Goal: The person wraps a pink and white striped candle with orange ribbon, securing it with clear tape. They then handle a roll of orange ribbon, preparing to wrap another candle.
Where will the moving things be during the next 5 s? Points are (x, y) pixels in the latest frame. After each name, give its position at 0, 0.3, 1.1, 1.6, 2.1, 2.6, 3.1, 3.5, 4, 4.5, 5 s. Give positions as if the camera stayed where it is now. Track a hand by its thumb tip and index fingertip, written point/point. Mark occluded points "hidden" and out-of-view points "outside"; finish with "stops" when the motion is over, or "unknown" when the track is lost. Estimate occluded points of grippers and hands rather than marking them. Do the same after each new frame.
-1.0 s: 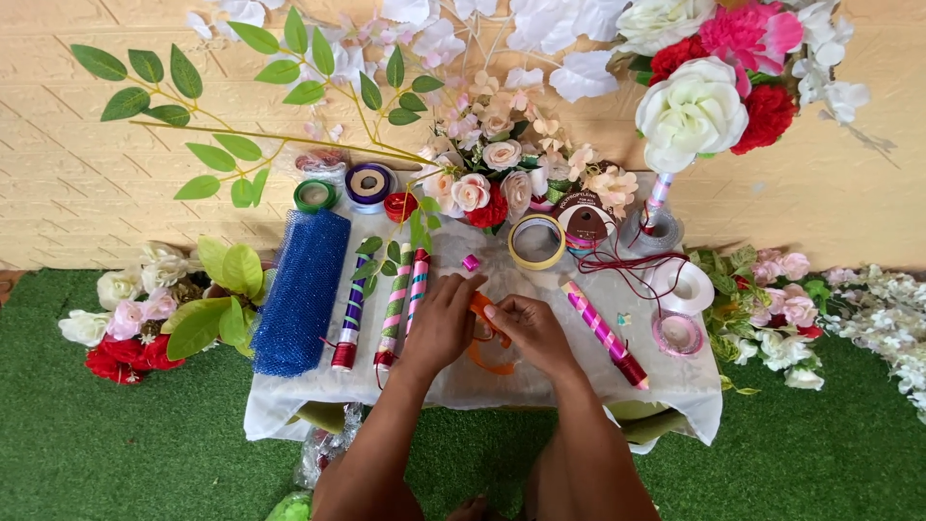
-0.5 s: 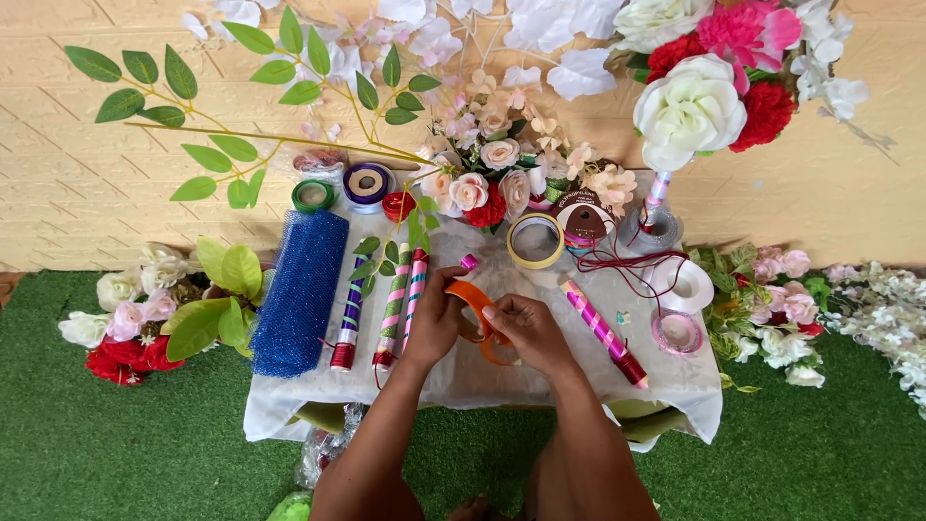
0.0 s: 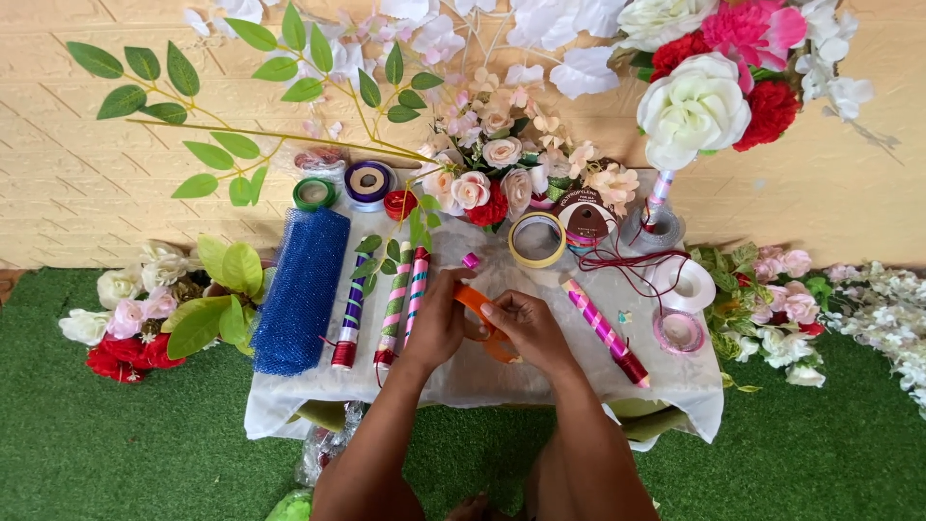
roll of orange ribbon: (475, 310) (467, 299) (467, 303) (477, 308) (467, 302) (468, 299) (475, 305) (457, 292) stops
left hand: (454, 299)/(473, 274) (443, 290)/(459, 266) (442, 293)/(457, 267) (455, 302)/(478, 280) (445, 293)/(456, 270) (457, 290)/(472, 276) (462, 303)/(476, 272) (433, 276)/(448, 265) (444, 278)/(459, 273) stops

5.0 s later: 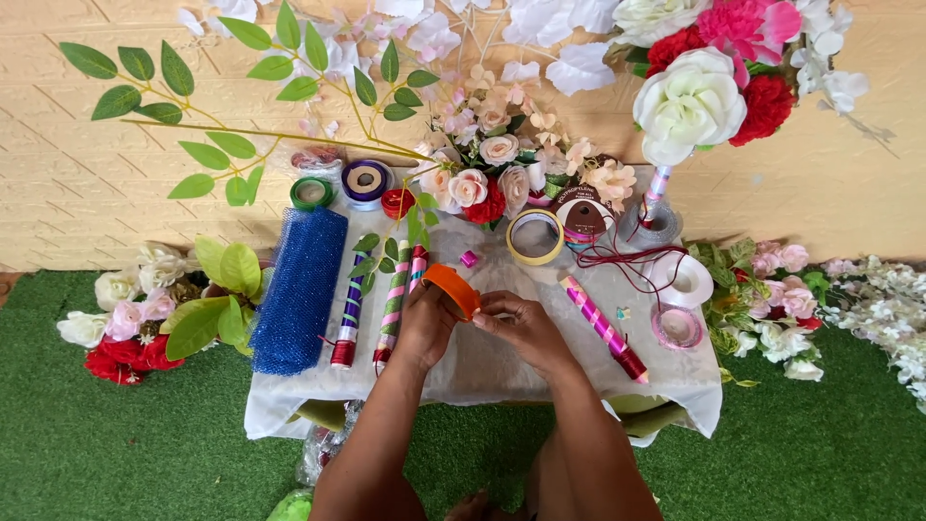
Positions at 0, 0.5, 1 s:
left hand: (440, 280)/(456, 274) (450, 283)/(462, 276) (453, 305)/(464, 296)

